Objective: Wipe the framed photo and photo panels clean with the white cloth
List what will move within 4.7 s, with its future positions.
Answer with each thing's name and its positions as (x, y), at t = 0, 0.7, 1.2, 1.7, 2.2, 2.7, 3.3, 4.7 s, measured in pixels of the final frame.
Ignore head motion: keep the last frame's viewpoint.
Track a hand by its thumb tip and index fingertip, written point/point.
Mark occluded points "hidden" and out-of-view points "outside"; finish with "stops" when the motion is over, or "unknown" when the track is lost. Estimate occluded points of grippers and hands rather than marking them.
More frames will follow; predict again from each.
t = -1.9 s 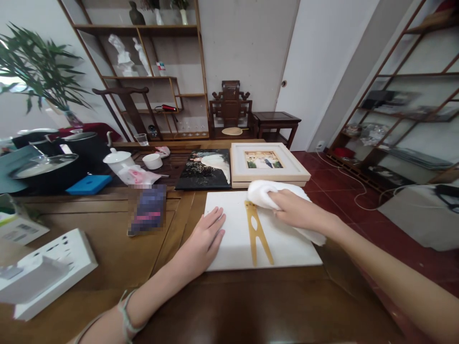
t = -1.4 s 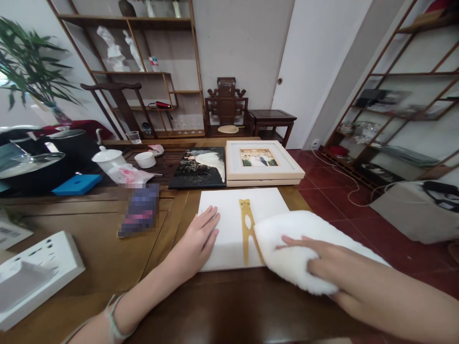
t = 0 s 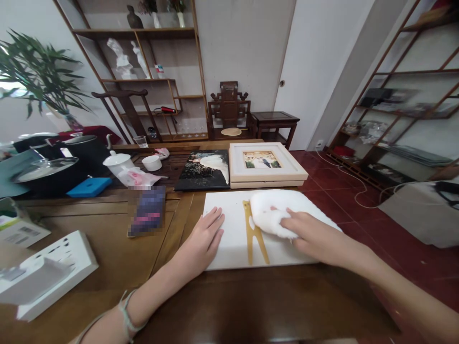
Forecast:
white fluffy cloth: (288, 213) (275, 202) (277, 253) (265, 202) (278, 255) (262, 205) (267, 229) (245, 203)
right hand: (302, 238)/(284, 241) (251, 220)/(253, 219) (270, 314)/(256, 297) (253, 224)/(247, 219) (284, 308)/(257, 293) (249, 227)/(241, 223) (259, 257)/(250, 256) (238, 207)/(233, 209)

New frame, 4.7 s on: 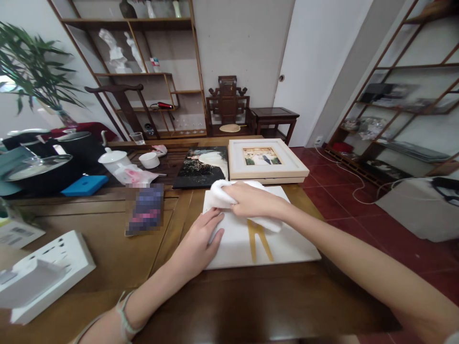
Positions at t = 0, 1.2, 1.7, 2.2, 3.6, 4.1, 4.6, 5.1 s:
white fluffy cloth: (245, 201) (326, 261) (287, 200) (316, 250) (258, 202) (274, 232) (240, 238) (265, 206)
left hand: (222, 230)/(228, 216) (221, 231)/(227, 217) (221, 230)/(225, 217) (222, 231)/(226, 216) (221, 229)/(227, 216) (222, 230)/(227, 218) (208, 213)/(214, 198) (221, 224)/(226, 217)
right hand: (238, 205)/(233, 207) (356, 305)/(324, 309) (287, 216)/(271, 215) (343, 285)/(319, 286) (242, 226)/(232, 219) (269, 271)/(253, 265) (238, 279)/(227, 279) (266, 230)/(256, 226)

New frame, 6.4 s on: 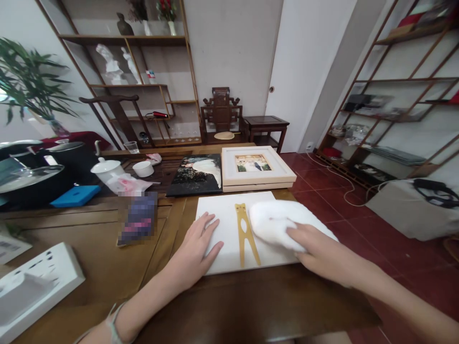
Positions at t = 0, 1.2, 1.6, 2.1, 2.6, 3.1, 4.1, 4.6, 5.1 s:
white fluffy cloth: (288, 225) (282, 222) (264, 237) (325, 210) (303, 217) (311, 213) (293, 250) stops
white photo panel with couple close-up: (244, 230) (249, 226) (240, 247) (263, 226) (253, 240) (227, 239) (175, 165) (185, 158) (184, 155)
left hand: (219, 243)/(222, 224) (189, 207)/(196, 200) (149, 221)/(165, 199) unknown
right hand: (306, 253)/(285, 250) (290, 251)/(287, 263) (269, 268)/(250, 243) (293, 212)/(289, 200) (275, 219)/(266, 224) (309, 204)/(303, 201) (207, 174)/(176, 165) (207, 165)/(182, 154) (208, 161)/(181, 150)

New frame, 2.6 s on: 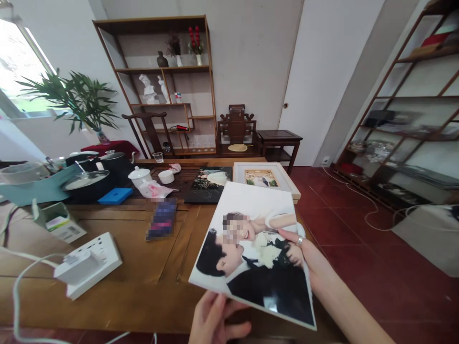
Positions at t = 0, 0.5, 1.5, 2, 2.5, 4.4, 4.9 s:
white fluffy cloth: (302, 233) (310, 230) (291, 262) stops
white photo panel with couple close-up: (254, 247) (232, 242) (196, 179) (203, 172) (203, 170) (205, 187) (207, 191)
black wedding photo panel: (209, 183) (209, 183) (209, 183) (209, 183) (208, 188) hidden (187, 261)
right hand: (274, 231)/(266, 235) (305, 221)/(301, 218) (220, 187)/(197, 179) (220, 179)/(201, 170) (221, 176)/(201, 167) (218, 200)/(200, 191) (219, 210)/(202, 198)

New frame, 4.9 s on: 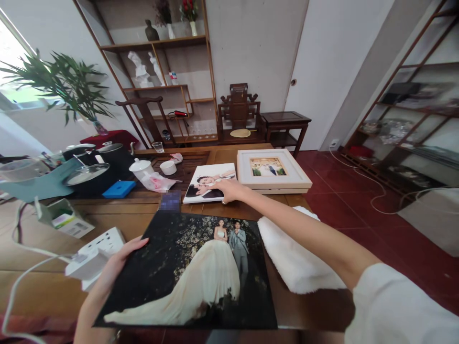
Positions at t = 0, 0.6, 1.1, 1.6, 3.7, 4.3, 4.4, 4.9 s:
white fluffy cloth: (300, 254) (300, 254) (300, 254) (317, 239) (267, 242) (295, 224) (305, 240) (302, 237)
black wedding photo panel: (195, 268) (199, 267) (200, 266) (220, 261) (260, 251) (260, 249) (261, 245) (258, 243)
left hand: (152, 241)/(151, 246) (159, 235)/(160, 228) (169, 242)/(166, 230) (186, 236)/(182, 226) (221, 227)/(215, 228) (217, 224)/(211, 227) (217, 223)/(210, 225) (227, 234)/(209, 217)
right hand: (225, 201)/(206, 189) (215, 194)/(213, 188) (220, 211)/(208, 189) (327, 260)/(308, 242) (285, 277)/(255, 267) (323, 254)/(303, 251) (332, 262)/(315, 269) (320, 271)/(300, 269)

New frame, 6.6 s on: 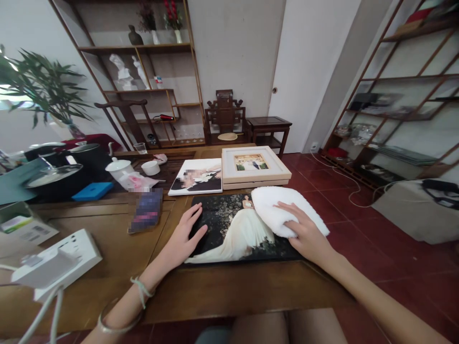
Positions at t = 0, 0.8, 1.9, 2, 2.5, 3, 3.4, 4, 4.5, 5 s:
white fluffy cloth: (288, 211) (284, 208) (278, 200) (282, 198) (272, 199) (275, 240) (267, 201) (272, 221) (272, 222) (262, 209)
right hand: (296, 233)/(276, 229) (299, 227)/(294, 237) (295, 219)/(291, 229) (292, 219)/(287, 227) (280, 219)/(267, 220) (298, 274)/(282, 280) (275, 221)/(261, 221) (284, 248)/(268, 249) (283, 250)/(270, 253) (270, 233)/(256, 233)

